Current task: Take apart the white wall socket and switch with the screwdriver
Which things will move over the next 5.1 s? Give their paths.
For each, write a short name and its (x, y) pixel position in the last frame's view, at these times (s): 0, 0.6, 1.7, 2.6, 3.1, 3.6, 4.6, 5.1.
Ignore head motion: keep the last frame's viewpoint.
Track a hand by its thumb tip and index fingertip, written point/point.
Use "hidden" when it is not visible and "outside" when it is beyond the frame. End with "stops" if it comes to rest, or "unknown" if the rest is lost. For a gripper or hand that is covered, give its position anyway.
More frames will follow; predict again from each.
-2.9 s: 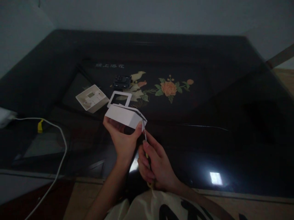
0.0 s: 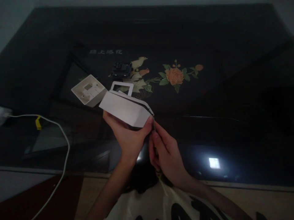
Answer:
white wall switch box with dark mechanism: (126, 111) (137, 114) hidden (141, 108) (136, 106) (162, 120) (159, 119) (159, 119)
yellow and black screwdriver: (155, 139) (163, 144) (197, 90) (201, 97) (203, 101) (203, 101) (199, 100) (197, 99)
white square cover frame: (132, 100) (186, 86) (186, 86) (158, 66) (137, 78) (141, 80) (144, 82) (127, 81)
white rectangular switch rocker: hidden hidden hidden (149, 101) (148, 103) (168, 119) (163, 118) (163, 118)
white rectangular switch rocker: hidden hidden hidden (139, 106) (133, 98) (156, 119) (153, 118) (153, 118)
left hand: (153, 117)/(113, 103) (160, 125)/(126, 106) unknown
right hand: (150, 130)/(143, 119) (158, 122)/(151, 116) (190, 93)/(188, 88) (164, 80)/(164, 72) (156, 88)/(147, 86) (168, 134)/(168, 105) (199, 102)/(196, 98) (198, 104)/(196, 99)

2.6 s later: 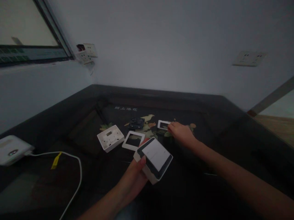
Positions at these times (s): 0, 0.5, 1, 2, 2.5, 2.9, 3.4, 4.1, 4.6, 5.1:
white wall switch box with dark mechanism: (154, 159) (150, 156) (172, 174) (168, 173) (168, 173) (168, 173) (168, 173) (167, 173) (169, 173) (166, 171)
yellow and black screwdriver: (201, 153) (204, 157) (204, 157) (201, 155) (200, 154) (200, 153) (200, 154) (215, 158) (207, 159) (211, 167)
white square cover frame: (165, 125) (153, 134) (155, 136) (155, 135) (145, 135) (129, 151) (132, 151) stops
white rectangular switch rocker: (160, 152) (159, 154) (177, 174) (171, 172) (171, 172) (171, 172) (171, 172) (168, 171) (171, 171) (169, 168)
white rectangular switch rocker: (153, 157) (149, 149) (167, 173) (162, 172) (162, 172) (162, 172) (162, 172) (159, 173) (161, 173) (159, 171)
left hand: (145, 157)/(147, 141) (156, 167)/(141, 136) (172, 195)/(161, 152) (155, 143)/(156, 142) (137, 145)/(138, 144) (122, 165)/(124, 165) (136, 165)/(141, 158) (173, 192)/(170, 156) (178, 196)/(170, 157) (171, 190)/(169, 155)
right hand: (169, 134)/(168, 128) (165, 142)/(157, 139) (179, 194)/(176, 158) (202, 157)/(199, 152) (202, 159)/(198, 153) (201, 159)/(199, 153) (199, 158)/(200, 155) (217, 164)/(215, 158) (214, 163)/(215, 158) (218, 167)/(225, 168)

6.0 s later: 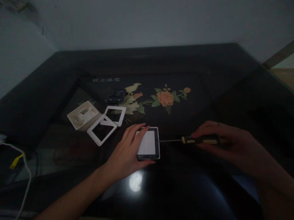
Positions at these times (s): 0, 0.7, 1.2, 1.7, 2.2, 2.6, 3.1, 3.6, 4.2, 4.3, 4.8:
white wall switch box with dark mechanism: (148, 144) (146, 142) (147, 145) (146, 146) (146, 146) (146, 146) (154, 145) (161, 143) (163, 151) (163, 151) (161, 150)
yellow and black screwdriver: (187, 140) (181, 140) (184, 136) (185, 122) (183, 123) (179, 125) (178, 128) (162, 157) (126, 126) (128, 125) (124, 147)
white rectangular switch rocker: (150, 142) (147, 141) (134, 83) (134, 83) (143, 94) (144, 109) (142, 110) (142, 110) (140, 110) (143, 111) (143, 112)
white rectangular switch rocker: (141, 145) (139, 144) (140, 146) (140, 144) (140, 144) (140, 144) (148, 144) (157, 141) (159, 150) stops
left hand: (151, 161)/(150, 128) (153, 159)/(149, 127) (155, 165)/(151, 130) (143, 109)/(146, 101) (146, 104)/(146, 96) (139, 113)/(144, 105) (148, 162)/(152, 129) (159, 176)/(162, 146) (132, 131)/(137, 126) (131, 130)/(136, 126) (125, 150)/(130, 144)
right hand: (196, 145)/(192, 140) (186, 144)/(177, 138) (188, 140)/(180, 135) (188, 126)/(182, 120) (187, 128)/(180, 122) (184, 131)/(176, 123) (179, 142)/(174, 126) (152, 168)/(163, 160) (137, 111)/(137, 104) (140, 114)/(137, 105) (164, 154)/(158, 129)

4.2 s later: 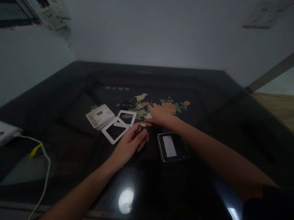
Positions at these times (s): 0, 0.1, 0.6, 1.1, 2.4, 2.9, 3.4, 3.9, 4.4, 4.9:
yellow and black screwdriver: (143, 125) (144, 125) (138, 144) (139, 148) (140, 146) (139, 148) (141, 147) (142, 146) (140, 141) (133, 132)
white rectangular switch rocker: (170, 146) (170, 146) (169, 146) (169, 145) (170, 145) (170, 145) (170, 144) (170, 145) (176, 126) (162, 121)
left hand: (149, 129)/(151, 127) (148, 128)/(149, 127) (140, 146)/(142, 143) (140, 151)/(141, 147) (141, 147)/(140, 144) (139, 148)/(140, 145) (141, 148)/(141, 146) (142, 147)/(142, 147) (140, 142)/(141, 141) (135, 133)/(135, 135)
right hand: (146, 117)/(146, 111) (148, 119)/(145, 111) (171, 153)/(165, 132) (169, 161)/(165, 135) (167, 155)/(164, 136) (167, 155)/(165, 135) (167, 155)/(164, 135) (166, 157)/(164, 134) (170, 133)/(171, 117) (144, 121)/(142, 113)

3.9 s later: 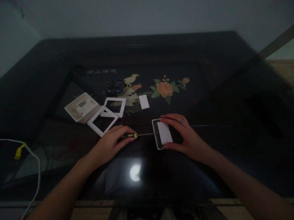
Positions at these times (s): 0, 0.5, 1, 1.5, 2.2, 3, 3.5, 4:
white wall switch box with dark mechanism: (164, 134) (169, 134) (169, 134) (169, 134) (170, 132) (168, 134) (167, 134) (160, 125)
yellow and black screwdriver: (135, 135) (130, 131) (120, 122) (125, 132) (212, 110) (217, 123) (223, 122) (186, 98)
white rectangular switch rocker: (165, 133) (171, 109) (155, 104) (144, 101) stops
left hand: (134, 137)/(135, 136) (130, 133)/(132, 131) (121, 123)/(124, 125) (129, 132)/(131, 132) (167, 157)/(162, 121) (158, 150)/(157, 117) (158, 150)/(158, 117) (155, 140)/(152, 111)
right hand: (162, 144)/(158, 121) (165, 118)/(165, 100) (136, 107)/(132, 98) (151, 117)/(140, 111) (239, 114)/(243, 107) (243, 118)/(259, 109) (217, 124)/(225, 116) (175, 79)/(186, 93)

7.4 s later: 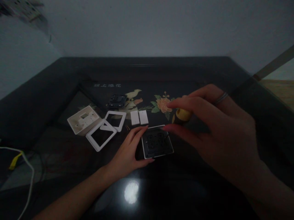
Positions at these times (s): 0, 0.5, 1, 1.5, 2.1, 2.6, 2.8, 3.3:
right hand: (169, 119)/(166, 104) (169, 116)/(161, 99) (164, 120)/(161, 107) (166, 118)/(166, 105) (176, 114)/(163, 97) (173, 117)/(161, 106) (174, 121)/(159, 107) (174, 118)/(162, 105)

